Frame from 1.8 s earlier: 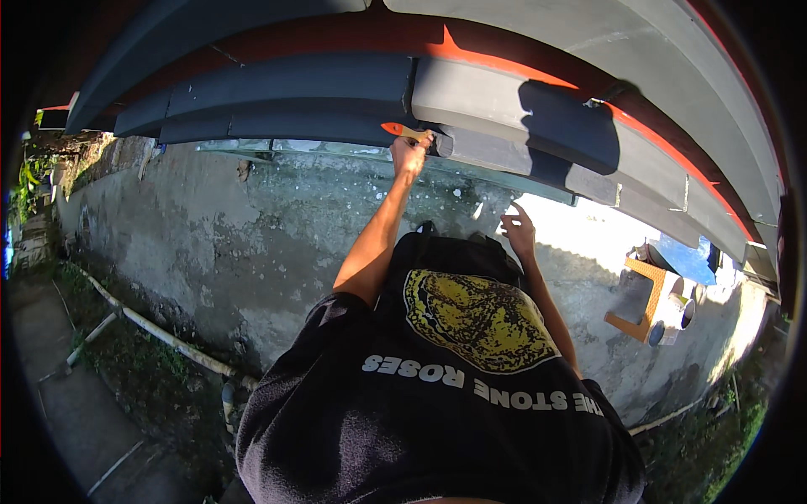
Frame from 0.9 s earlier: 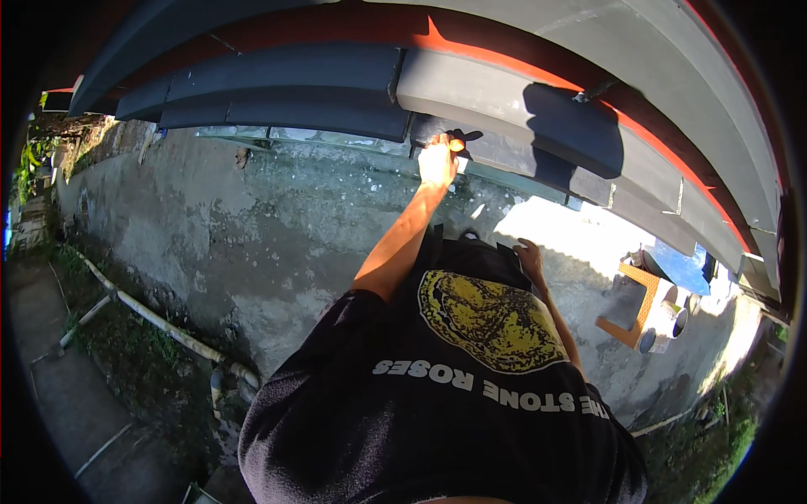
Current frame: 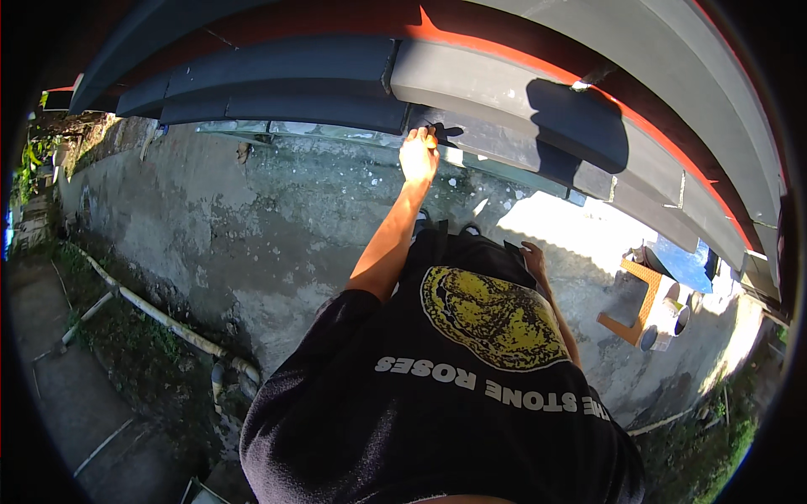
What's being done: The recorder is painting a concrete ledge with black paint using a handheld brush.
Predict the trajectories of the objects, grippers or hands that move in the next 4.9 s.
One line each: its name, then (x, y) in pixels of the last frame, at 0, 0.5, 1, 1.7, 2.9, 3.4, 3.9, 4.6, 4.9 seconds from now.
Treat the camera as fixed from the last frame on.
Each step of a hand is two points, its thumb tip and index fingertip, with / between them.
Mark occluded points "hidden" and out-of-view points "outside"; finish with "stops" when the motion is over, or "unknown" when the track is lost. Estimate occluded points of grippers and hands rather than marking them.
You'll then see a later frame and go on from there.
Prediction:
paintbrush with orange handle: (431, 139) (414, 123) (408, 128) (469, 126) (477, 122) (456, 119) (435, 117) (415, 110) (419, 119)
left hand: (429, 136)/(424, 133) (420, 130)/(419, 124) (414, 136)/(410, 132) (471, 133)/(465, 133) (480, 118)/(477, 121) (419, 110)/(414, 109) (436, 121)/(430, 108) (431, 110)/(422, 108) (421, 114)/(419, 106)
right hand: (519, 249)/(522, 241) (511, 245)/(513, 237) (507, 248)/(511, 240) (506, 253)/(510, 246) (524, 249)/(523, 245) (525, 252)/(525, 248) (526, 258)/(524, 255) (519, 261)/(516, 257) (519, 261)/(518, 258)

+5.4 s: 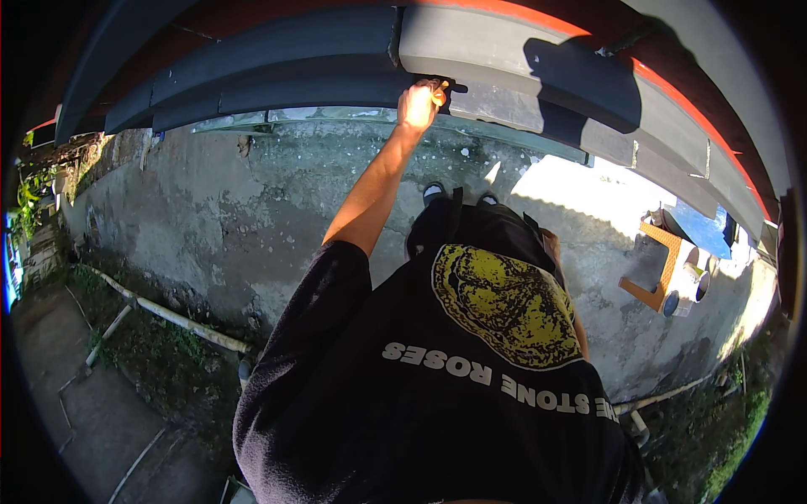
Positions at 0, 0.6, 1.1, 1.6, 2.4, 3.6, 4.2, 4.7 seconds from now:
paintbrush with orange handle: (439, 88) (451, 90) (430, 106) (422, 104) (488, 105) (524, 98) (550, 115) (566, 128)
left hand: (437, 96)/(441, 84) (449, 104)/(455, 97) (428, 100)/(432, 87) (421, 96)/(426, 80) (364, 131)/(352, 98) (366, 131)/(350, 98) stops
right hand: (537, 233)/(534, 228) (546, 212)/(544, 206) (444, 122)/(433, 123) (416, 111)/(418, 110) (490, 113)/(500, 101) (519, 104)/(518, 104) (551, 107)/(550, 109) (548, 138)/(557, 131)

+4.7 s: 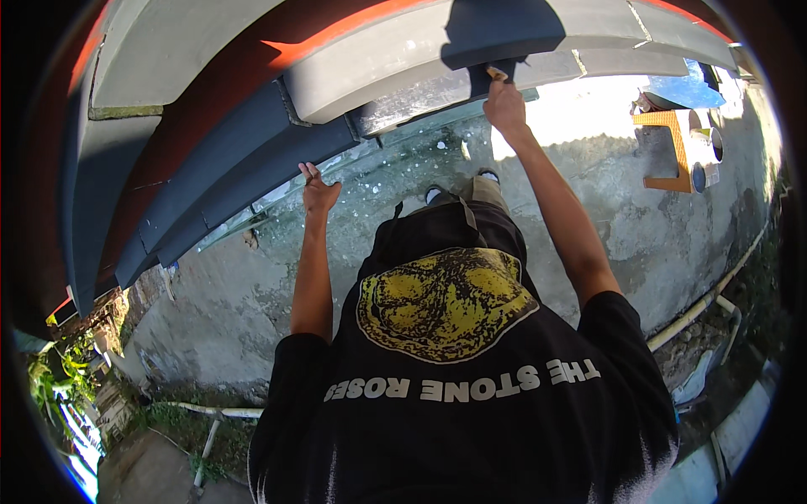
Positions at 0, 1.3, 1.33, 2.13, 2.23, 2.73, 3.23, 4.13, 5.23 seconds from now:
paintbrush with orange handle: (497, 78) (397, 109) (381, 110) (456, 88) (471, 81) (382, 119) (403, 108) (348, 119) (389, 116)
right hand: (486, 97)/(491, 86) (400, 117)/(400, 103) (383, 124)/(382, 111) (464, 95)/(454, 81) (468, 94)/(462, 79) (402, 121)/(393, 116) (399, 122)/(411, 127) (350, 133)/(354, 135) (399, 126)/(381, 108)

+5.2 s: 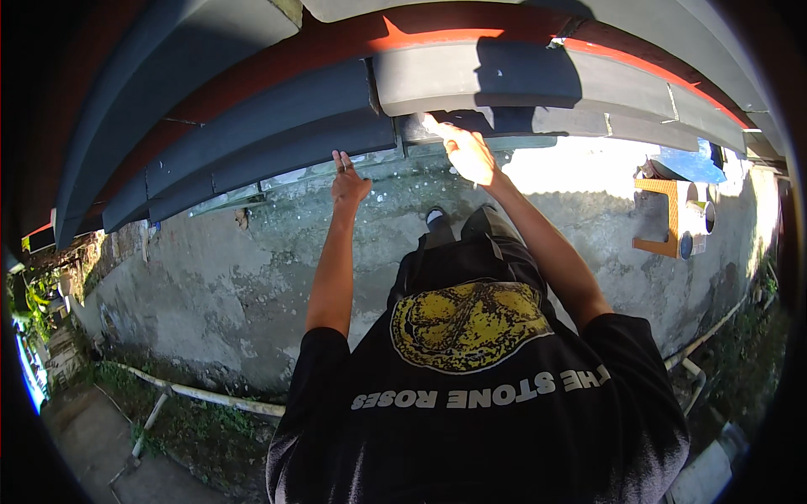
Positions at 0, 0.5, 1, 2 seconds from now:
paintbrush with orange handle: (441, 131) (570, 322) (575, 326) (618, 351)
left hand: (365, 180)/(340, 153) (411, 228)/(403, 218) (505, 230)/(503, 226) (631, 213)/(625, 208)
right hand: (448, 143)/(436, 122) (568, 316)/(563, 324) (573, 329)/(569, 330) (615, 358)/(612, 359)

